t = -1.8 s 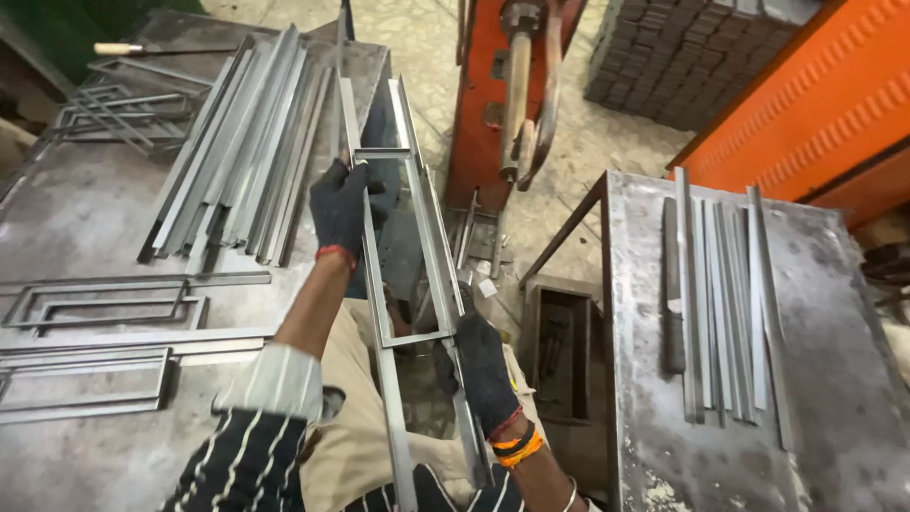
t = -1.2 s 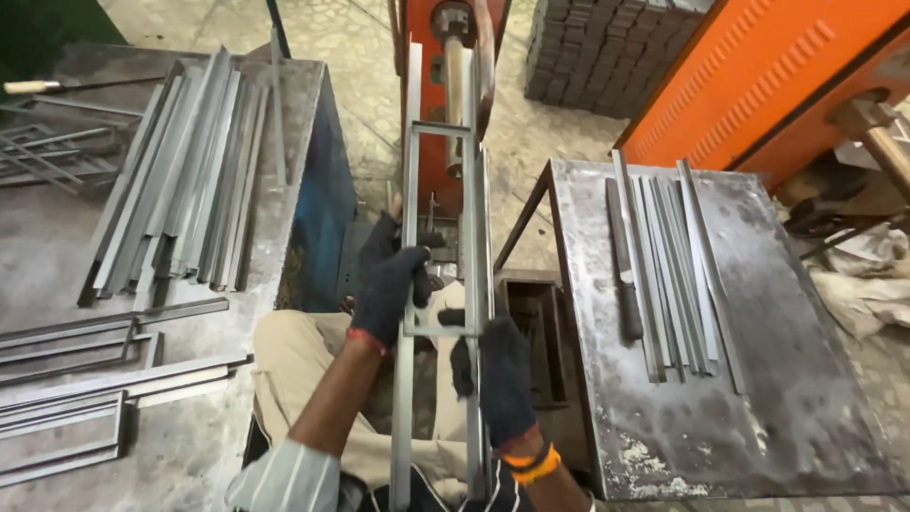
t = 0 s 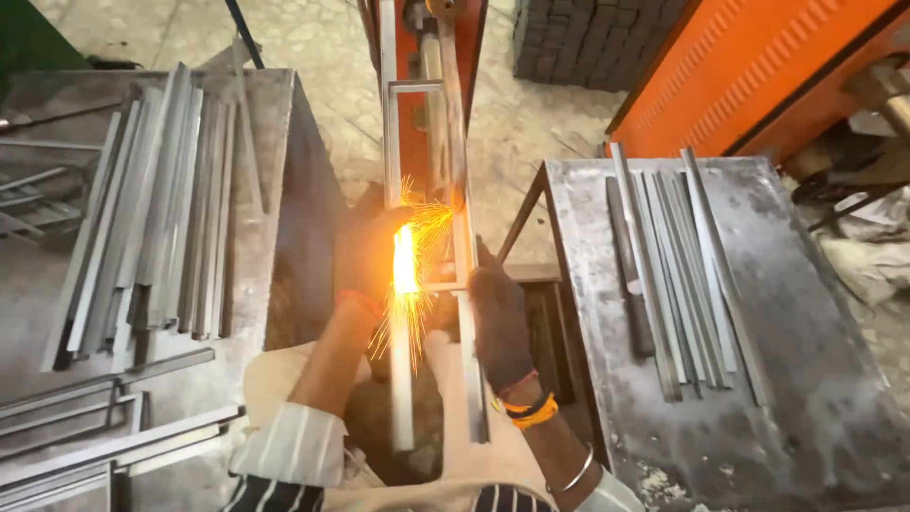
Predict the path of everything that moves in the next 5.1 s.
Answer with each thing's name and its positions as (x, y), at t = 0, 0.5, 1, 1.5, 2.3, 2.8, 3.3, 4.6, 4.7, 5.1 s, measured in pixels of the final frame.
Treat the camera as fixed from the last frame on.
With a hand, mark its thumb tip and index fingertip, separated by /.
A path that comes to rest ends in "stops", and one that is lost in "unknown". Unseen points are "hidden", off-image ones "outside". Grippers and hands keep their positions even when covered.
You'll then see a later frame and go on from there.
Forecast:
rectangular metal frame with long rails: (424, 185) (416, 107) (412, 174) (409, 287) (163, 379) outside outside stops
flat metal jig plate with rod: (465, 228) (459, 217) (453, 206) (450, 297) (265, 355) (255, 370) (337, 264) (346, 301) (333, 296) (320, 226)
long metal angle strip: hidden hidden hidden hidden hidden hidden hidden (256, 259) (255, 237) (282, 173)
left hand: (405, 205)/(409, 187) (397, 128)/(403, 107) (399, 194)/(402, 172) (388, 292)/(394, 262) (205, 363)/(193, 362) outside (142, 392)/(129, 388) (275, 278)/(274, 265) (285, 282)/(286, 271) (349, 325)/(346, 304)
right hand: (474, 269)/(470, 238) (461, 181)/(448, 191) (470, 290)/(467, 262) (446, 378)/(438, 338) (298, 379)/(327, 372) (277, 376)/(298, 397) (338, 306)/(333, 289) (348, 328)/(343, 322) (334, 327)/(338, 323) (318, 265)/(331, 245)

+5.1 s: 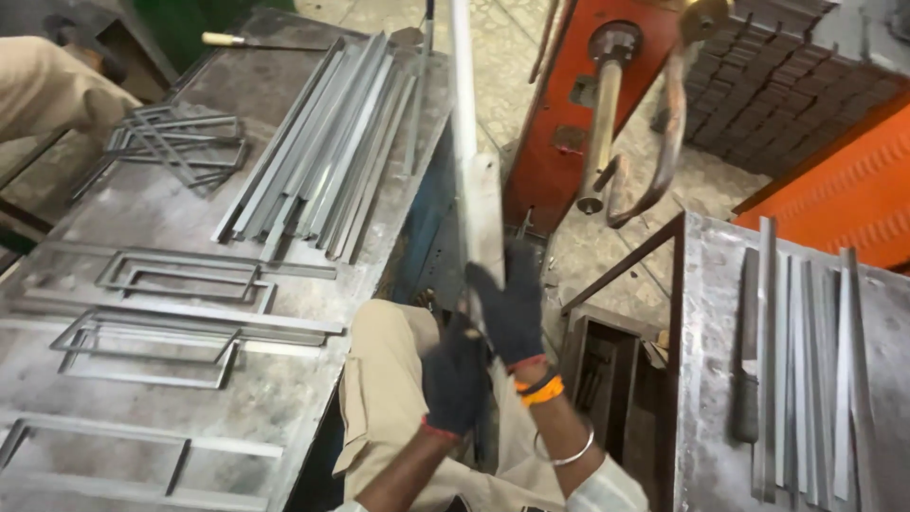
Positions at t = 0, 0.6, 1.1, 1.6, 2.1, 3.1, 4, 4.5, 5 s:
flat metal jig plate with rod: (485, 235) (383, 324) (367, 317) (412, 306) (417, 295) (424, 300) (558, 308) (616, 300) (611, 319)
long metal angle strip: (468, 178) (384, 340) (379, 347) (418, 335) (422, 326) (424, 321) (557, 325) (621, 309) (615, 322)
rectangular metal frame with long rail: (146, 338) (146, 338) (146, 338) (128, 362) (156, 349) (338, 244) (546, 304) (628, 271) (629, 283)
left hand: (471, 333)/(470, 312) (347, 272)/(376, 284) (281, 297)/(271, 297) (185, 363)/(183, 325) (171, 278)/(191, 268) (305, 181)/(276, 144) (505, 307)/(483, 246) (560, 268)/(558, 217) (557, 300)/(548, 247)
right hand: (472, 269)/(485, 254) (396, 345)/(394, 326) (421, 350)/(392, 394) (462, 340)/(426, 378) (460, 333)/(427, 369) (454, 352)/(426, 370) (563, 408)/(545, 413) (612, 362)/(580, 389) (604, 391)/(568, 390)

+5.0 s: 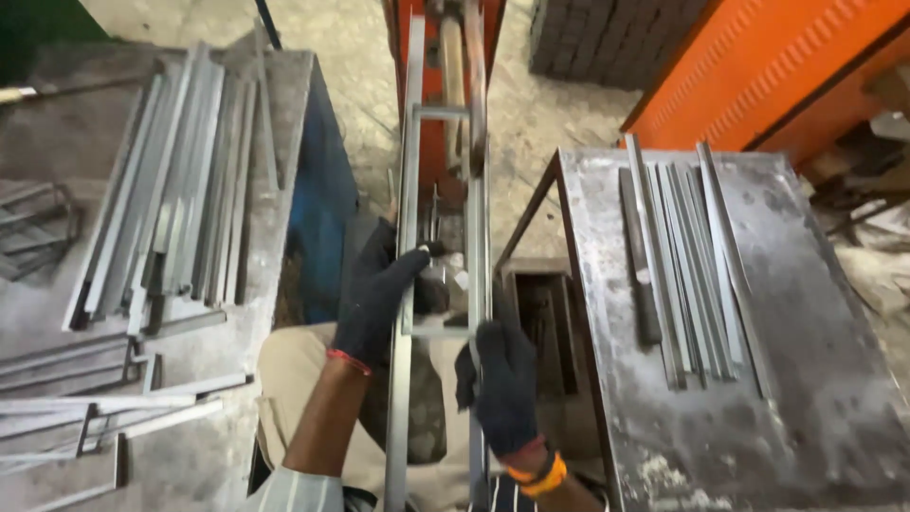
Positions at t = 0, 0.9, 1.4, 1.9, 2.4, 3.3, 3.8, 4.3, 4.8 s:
flat metal jig plate with rod: (479, 253) (472, 212) (468, 190) (465, 257) (416, 247) (248, 345) (390, 289) (402, 300) (335, 283)
long metal angle strip: (476, 256) (468, 115) (467, 190) (470, 308) (380, 333) outside outside stops
rectangular metal frame with long rail: (441, 220) (435, 82) (431, 158) (431, 267) (351, 279) outside outside stops
long metal angle strip: hidden hidden hidden hidden hidden hidden (212, 171) (252, 291) (296, 226)
left hand: (420, 253)/(401, 202) (424, 140)/(427, 130) (418, 194)/(421, 190) (404, 300)/(409, 284) (365, 295)/(364, 280) (71, 506)/outside (245, 266)/(230, 261) (260, 342)/(264, 337) (305, 281)/(326, 291)
right hand: (488, 323)/(461, 332) (481, 164)/(472, 182) (480, 231)/(472, 211) (467, 354)/(459, 326) (410, 308)/(414, 302) (304, 387)/(278, 371) (385, 306)/(383, 293) (397, 313)/(395, 295) (337, 310)/(351, 292)

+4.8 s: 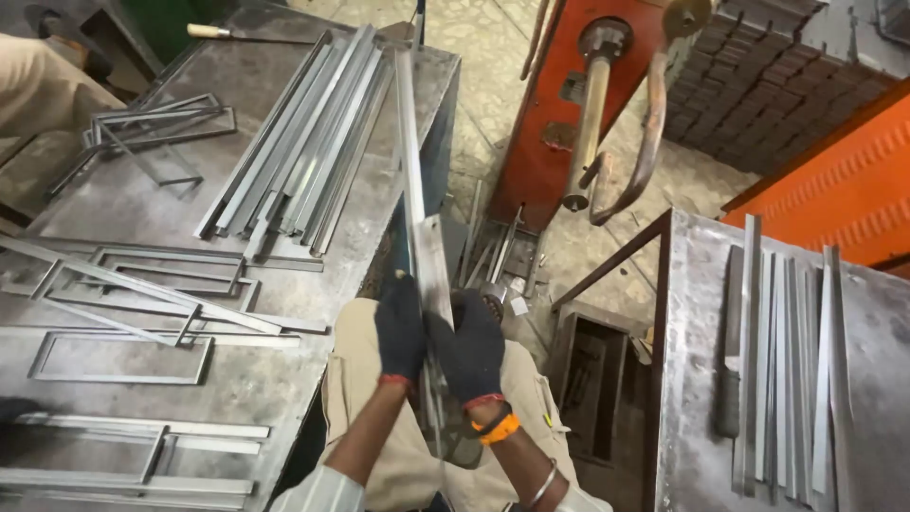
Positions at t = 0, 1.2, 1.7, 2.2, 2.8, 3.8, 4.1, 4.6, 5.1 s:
flat metal jig plate with rod: (437, 292) (380, 304) (403, 320) (440, 305) (420, 302) (559, 314) (602, 294) (610, 277) (618, 260)
long metal angle strip: (417, 228) (374, 327) (402, 338) (439, 324) (418, 323) (557, 333) (602, 322) (608, 301) (622, 261)
rectangular metal frame with long rail: (121, 302) (121, 302) (111, 296) (134, 286) (299, 216) (536, 309) (587, 278) (589, 269) (606, 220)
left hand: (405, 279)/(416, 294) (338, 252)/(367, 268) (212, 292)/(216, 282) (184, 265)/(191, 261) (263, 138)/(232, 90) (496, 306)/(488, 252) (543, 270)/(550, 230) (545, 281)/(555, 235) (560, 222)/(568, 224)
right hand: (430, 317)/(447, 304) (416, 346)/(382, 385) (450, 380)/(420, 415) (471, 380)/(452, 384) (458, 389)/(455, 365) (559, 411)/(521, 437) (611, 368)/(555, 363) (591, 383)/(545, 401) (623, 302)/(595, 296)

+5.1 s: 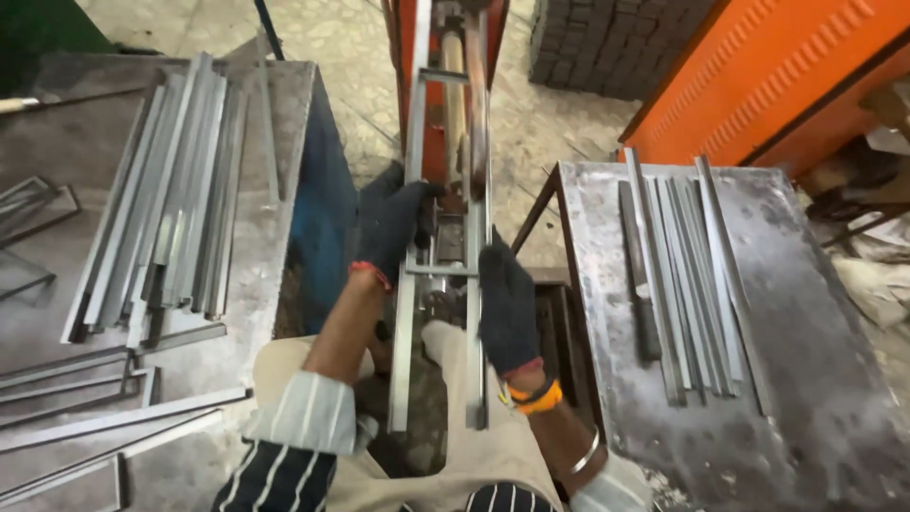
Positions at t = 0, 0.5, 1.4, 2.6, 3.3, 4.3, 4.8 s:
flat metal jig plate with rod: (479, 206) (479, 230) (480, 265) (286, 417) (329, 282) (395, 313) (388, 311)
long metal angle strip: (478, 206) (477, 126) (478, 278) (139, 413) outside hidden hidden
rectangular metal frame with long rail: (441, 171) (441, 85) (440, 252) (86, 442) outside hidden hidden
long metal angle strip: hidden hidden hidden hidden hidden (216, 160) (283, 261)
left hand: (425, 183)/(434, 183) (426, 103)/(433, 98) (419, 263)/(437, 258) (85, 440)/(79, 438) (175, 339)/(173, 343) (218, 249)/(221, 256) (297, 297)/(314, 297)
right hand: (490, 246)/(472, 246) (492, 162)/(485, 203) (484, 364)/(479, 336) (309, 426)/(349, 437) (334, 321)/(327, 287) (393, 341)/(394, 324) (388, 339)/(386, 322)

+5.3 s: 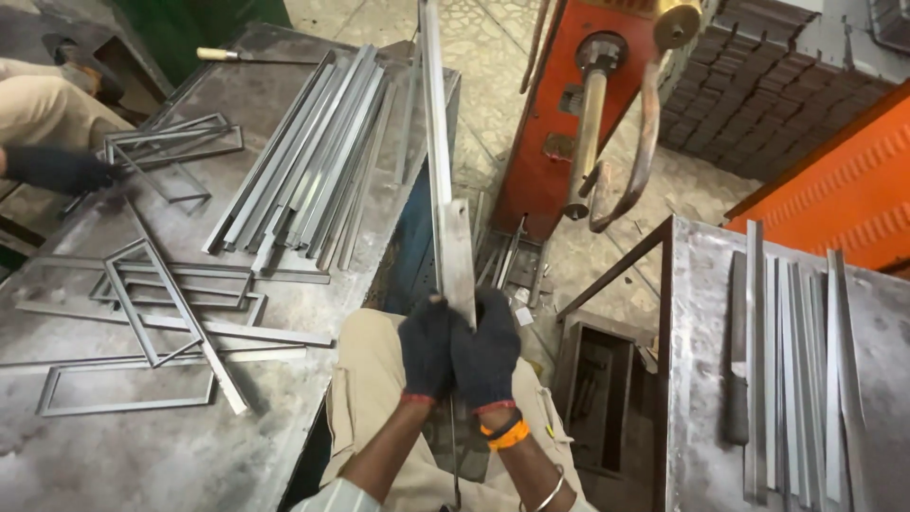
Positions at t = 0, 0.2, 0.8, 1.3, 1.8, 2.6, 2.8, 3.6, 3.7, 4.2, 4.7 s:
flat metal jig plate with rod: (459, 277) (482, 236) (462, 293) (437, 289) (456, 296) (437, 303) (431, 304) (443, 302) (447, 300) (439, 304) (438, 300)
long metal angle strip: (439, 185) (471, 185) (453, 315) (428, 321) (450, 322) (437, 330) (431, 331) (442, 329) (446, 328) (440, 333) (437, 329)
rectangular metal frame with long rail: (154, 303) (154, 303) (154, 303) (154, 303) (154, 303) (149, 295) (170, 326) (175, 349) (178, 346) (169, 350) (234, 230)
left hand: (440, 302)/(448, 304) (457, 345)/(460, 337) (446, 250)/(459, 255) (409, 241)/(428, 253) (246, 307)/(241, 314) (209, 341)/(181, 335) (217, 322)/(205, 333) (207, 323)/(222, 319) (182, 316)/(198, 306) (212, 337)/(221, 338) (203, 189)/(164, 143)
right hand: (458, 311)/(473, 293) (467, 285)/(474, 262) (468, 333)/(472, 317) (462, 336)/(428, 364) (474, 342)/(452, 372) (469, 339)/(446, 375) (463, 341)/(439, 376) (473, 342)/(453, 369) (477, 341)/(455, 368) (474, 347)/(451, 383) (465, 344)/(447, 379)

